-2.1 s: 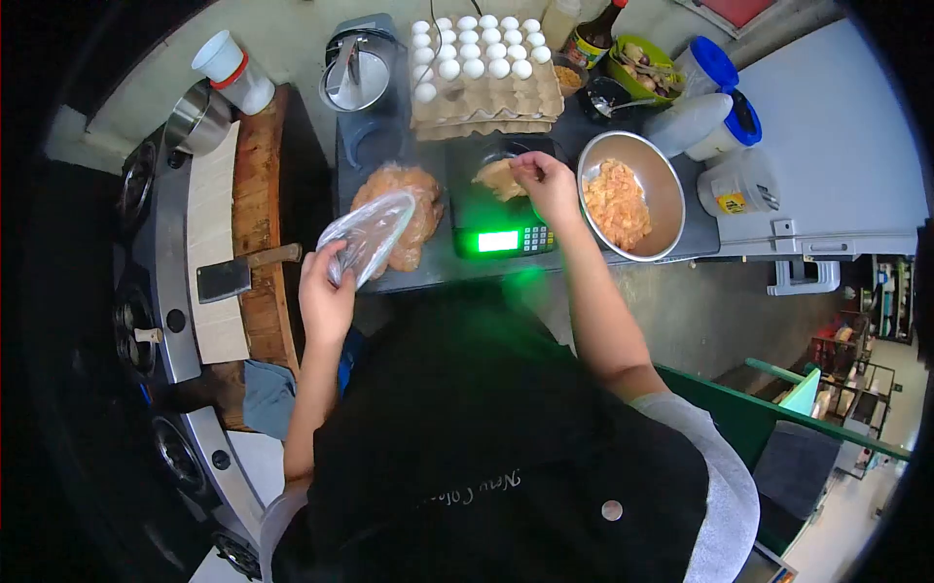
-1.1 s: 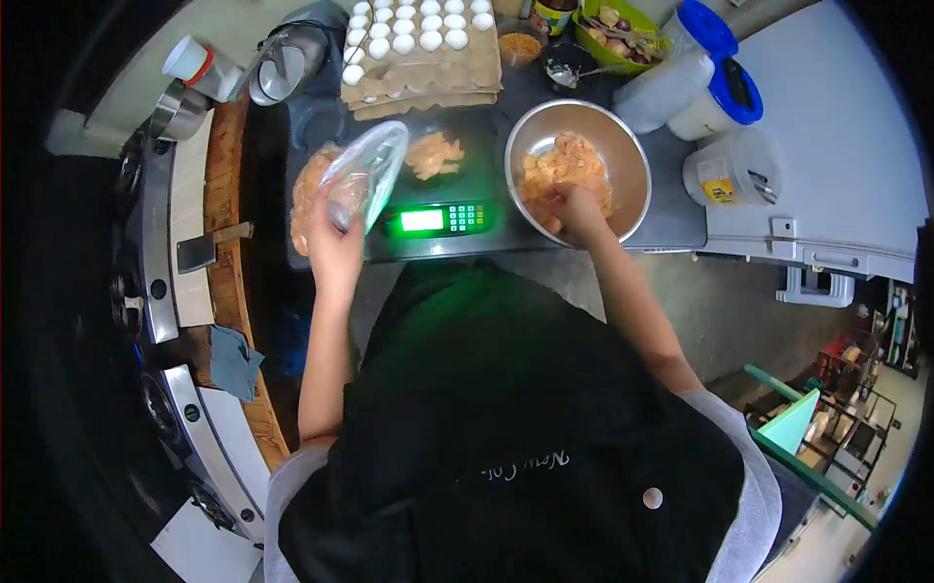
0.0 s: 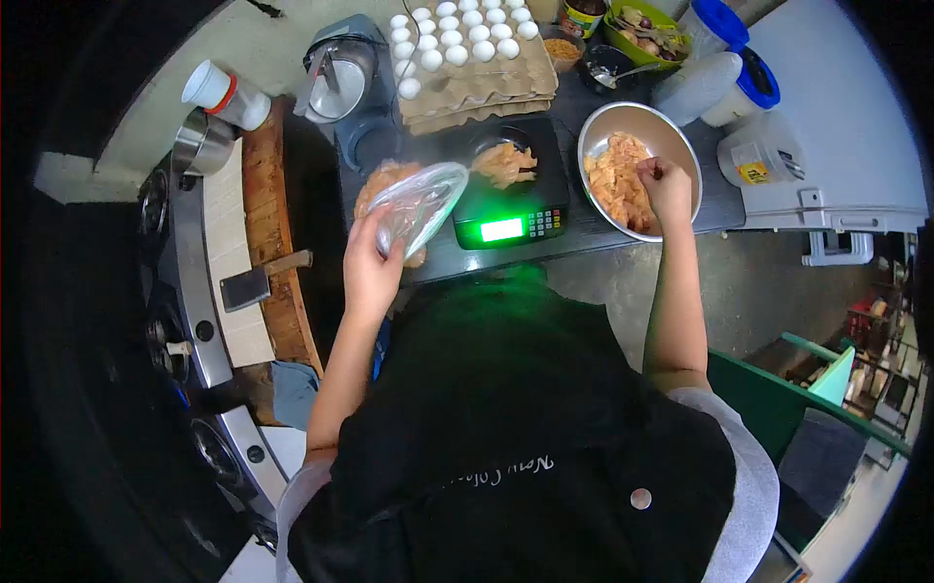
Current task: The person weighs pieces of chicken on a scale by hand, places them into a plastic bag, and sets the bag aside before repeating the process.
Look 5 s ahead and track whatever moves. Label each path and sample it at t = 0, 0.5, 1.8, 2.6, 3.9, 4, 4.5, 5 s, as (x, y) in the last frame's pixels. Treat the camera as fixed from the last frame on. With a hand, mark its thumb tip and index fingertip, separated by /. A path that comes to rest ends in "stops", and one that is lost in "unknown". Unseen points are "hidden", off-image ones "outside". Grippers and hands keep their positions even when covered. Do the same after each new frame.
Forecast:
clear plastic bag: (420, 206) (388, 206) (485, 196) (410, 191) (499, 166) (504, 154) (495, 154) (521, 162)
handful of raw chicken pieces: (505, 163) (505, 163) (505, 163) (493, 176) (497, 173) (504, 170) (485, 184) hidden
left hand: (396, 236)/(390, 203) (365, 238)/(360, 203) (467, 233)/(454, 198) (397, 226)/(379, 190) (452, 166)/(450, 145) (464, 154)/(460, 135) (472, 145)/(466, 115) (517, 188)/(516, 160)
right hand: (641, 164)/(645, 163) (515, 157)/(512, 148) (643, 184)/(640, 170) (500, 179)/(486, 167) (539, 145)/(546, 141) (539, 129)/(540, 126) (512, 146)/(498, 137) (547, 128)/(523, 114)

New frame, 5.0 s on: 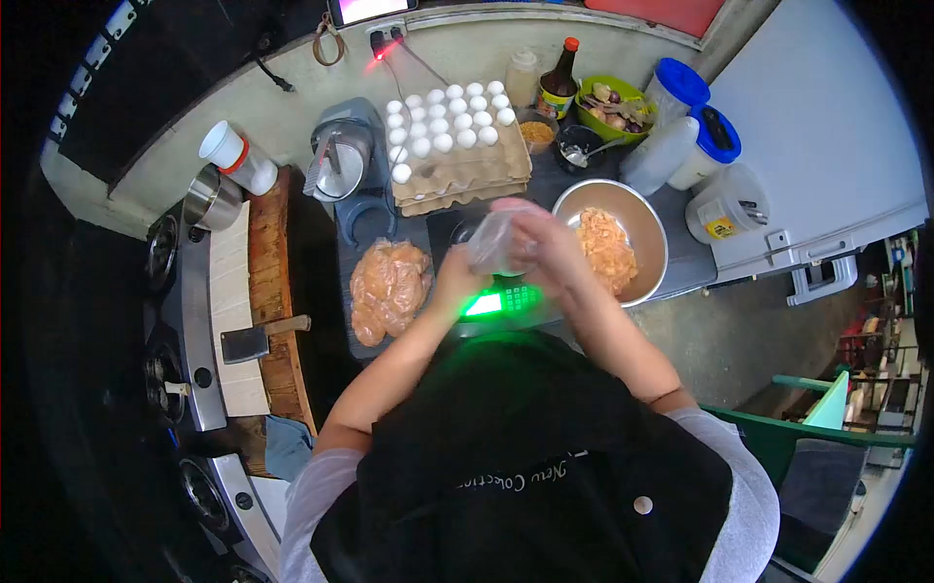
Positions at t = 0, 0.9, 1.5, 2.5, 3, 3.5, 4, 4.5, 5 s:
clear plastic bag: (493, 245) (482, 276) (497, 269) (544, 248) (504, 272) (512, 291) (451, 295) (417, 297) (467, 301)
handful of raw chicken pieces: hidden hidden hidden (551, 252) (532, 274) (507, 304) (496, 307) (485, 310) (473, 314)
left hand: (492, 266)/(491, 242) (481, 284)/(478, 278) (459, 276)/(461, 275) (532, 248)/(536, 244) (499, 275)/(501, 265) (491, 295)/(494, 278) (425, 291)/(428, 275) (432, 279)/(421, 266) (475, 285)/(468, 273)
right hand: (510, 216)/(491, 205) (509, 274)/(506, 263) (550, 258)/(537, 244) (511, 253)/(495, 258) (524, 258)/(525, 256) (507, 268)/(488, 258) (443, 287)/(441, 275) (443, 283)/(436, 262) (482, 285)/(479, 277)

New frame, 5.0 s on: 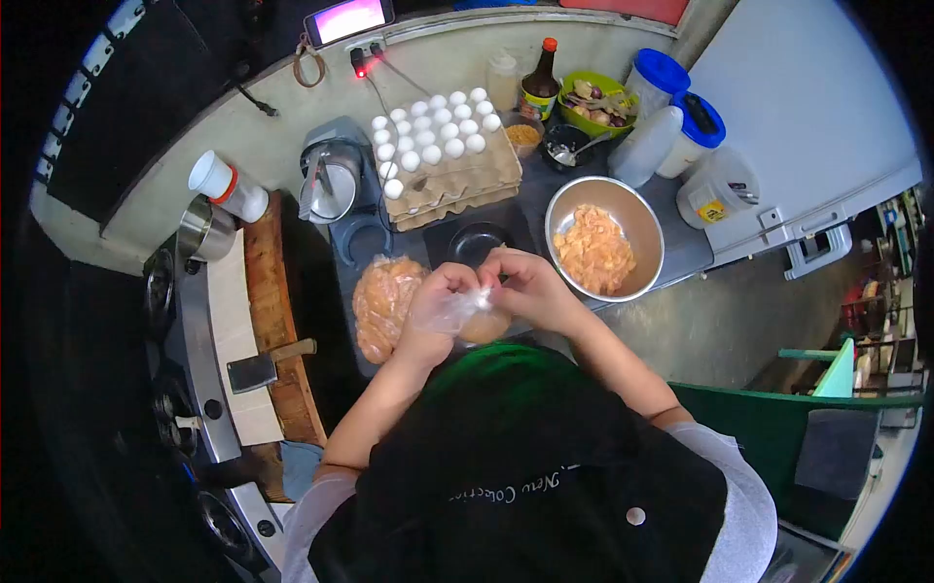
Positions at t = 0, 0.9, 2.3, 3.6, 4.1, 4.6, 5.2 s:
clear plastic bag: (474, 312) (521, 271) (434, 306) (379, 320) (384, 329) stops
handful of raw chicken pieces: (483, 325) (523, 272) (434, 311) hidden hidden hidden hidden
left hand: (480, 296)/(473, 284) (521, 263)/(505, 248) (425, 287)/(428, 286) (396, 315)/(379, 285) (409, 308)/(383, 274) (446, 318)/(432, 288) (447, 311)/(443, 288)
right hand: (488, 295)/(484, 288) (533, 288)/(521, 254) (437, 302)/(439, 288) (476, 301)/(474, 294) (576, 246)/(573, 241) (604, 217)/(599, 214) (597, 207)/(594, 205)

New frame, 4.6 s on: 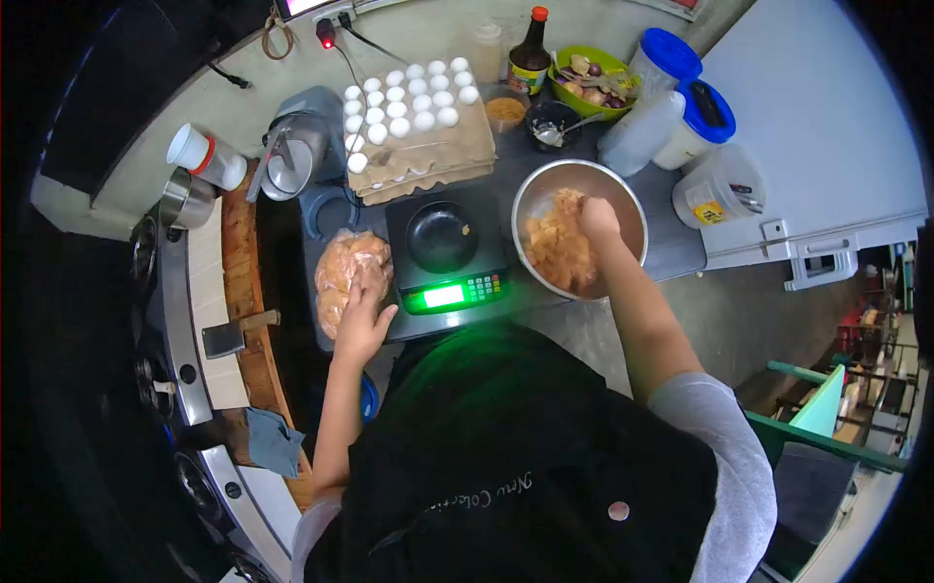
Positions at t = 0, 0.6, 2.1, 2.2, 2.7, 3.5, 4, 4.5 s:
raw chicken piece: hidden (559, 202) (436, 241) (436, 241) (436, 241) (436, 241) (436, 241) hidden
left hand: (391, 304)/(380, 272) (389, 298)/(388, 274) (430, 322)/(431, 307) (431, 323)/(431, 308) (400, 325)/(402, 310) (375, 322)/(380, 309) (438, 318)/(443, 307) (673, 124)/(678, 99)
right hand: (585, 205)/(581, 202) (565, 197)/(563, 194) (575, 225)/(578, 224) (575, 224)/(576, 224) (600, 215)/(598, 215) (537, 219)/(537, 216) (531, 242)/(527, 234) (584, 287)/(581, 273)

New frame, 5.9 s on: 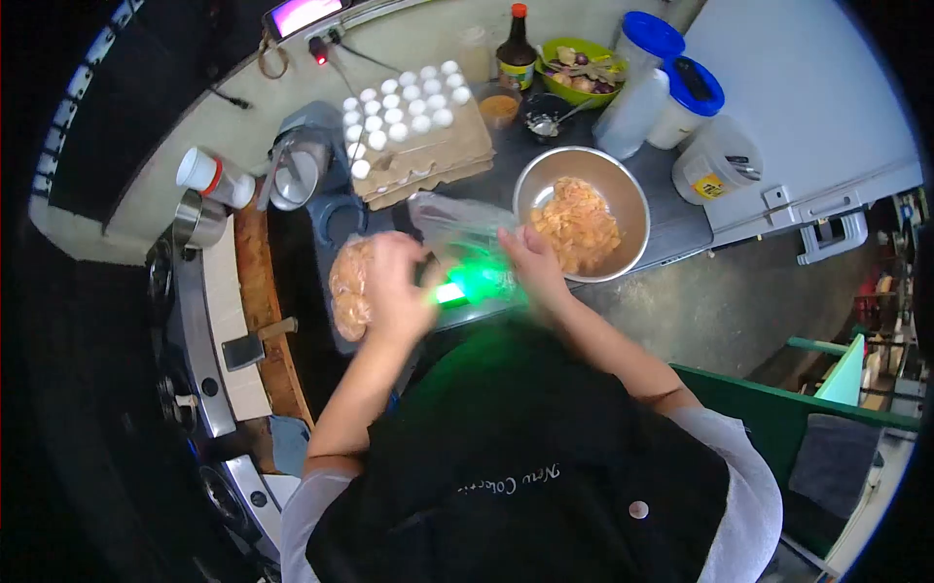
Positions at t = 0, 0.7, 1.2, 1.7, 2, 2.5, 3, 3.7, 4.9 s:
clear plastic bag: (464, 240) (416, 243) (405, 240) (429, 246) (425, 241) (433, 267) (425, 269) (461, 278) (478, 287)
left hand: (447, 262)/(418, 248) (381, 265)/(377, 257) (409, 275)/(404, 267) (420, 261)/(427, 248) (433, 264)/(438, 254) (405, 259)/(403, 250) (390, 277)/(392, 255) (431, 288)/(432, 285) (438, 305)/(439, 276)
right hand: (499, 231)/(509, 248) (413, 281)/(431, 224) (469, 259)/(468, 227) (499, 243)/(499, 217) (475, 256)/(473, 242) (463, 252)/(457, 259) (455, 252)/(454, 232) (496, 255)/(487, 258) (569, 198)/(564, 195)

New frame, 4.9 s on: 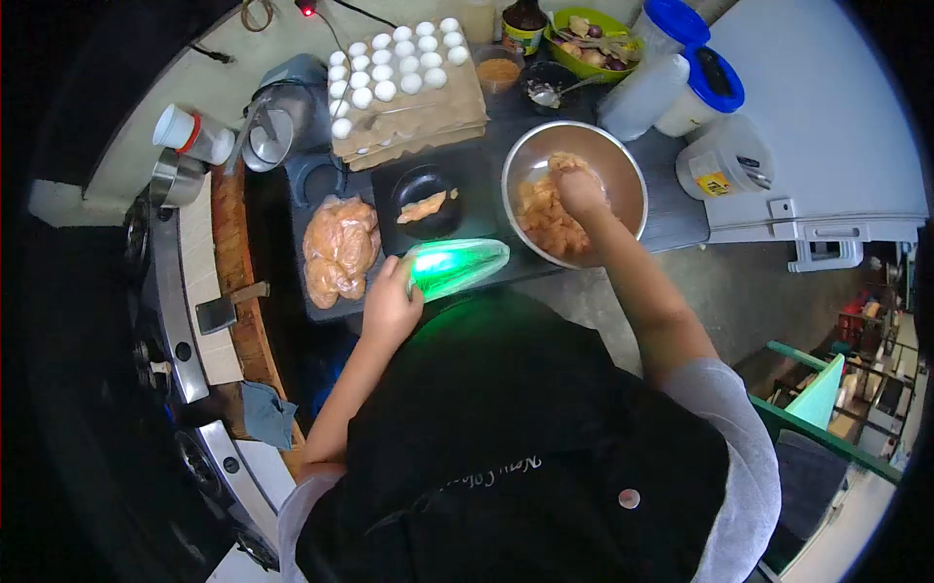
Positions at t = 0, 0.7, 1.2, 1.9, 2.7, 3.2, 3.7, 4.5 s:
clear plastic bag: (455, 267) (384, 259) (372, 268) (402, 275) (429, 283) (408, 280) (402, 269) (481, 202)
raw chicken piece: hidden (598, 183) (448, 193) (430, 198) stops
raw chicken piece: hidden hidden hidden hidden (568, 177) (495, 190) hidden hidden
left hand: (411, 283)/(414, 252) (345, 275)/(342, 249) (330, 275)/(333, 250) (361, 281)/(362, 256) (387, 292)/(388, 272) (368, 286)/(372, 266) (362, 273)/(366, 252) outside
right hand: (563, 176)/(559, 171) (594, 164)/(593, 156) (446, 178)/(447, 168) (583, 181)/(583, 178) (562, 175)/(566, 176) (504, 184)/(513, 179) (430, 245)/(437, 226) (504, 202)/(507, 208)

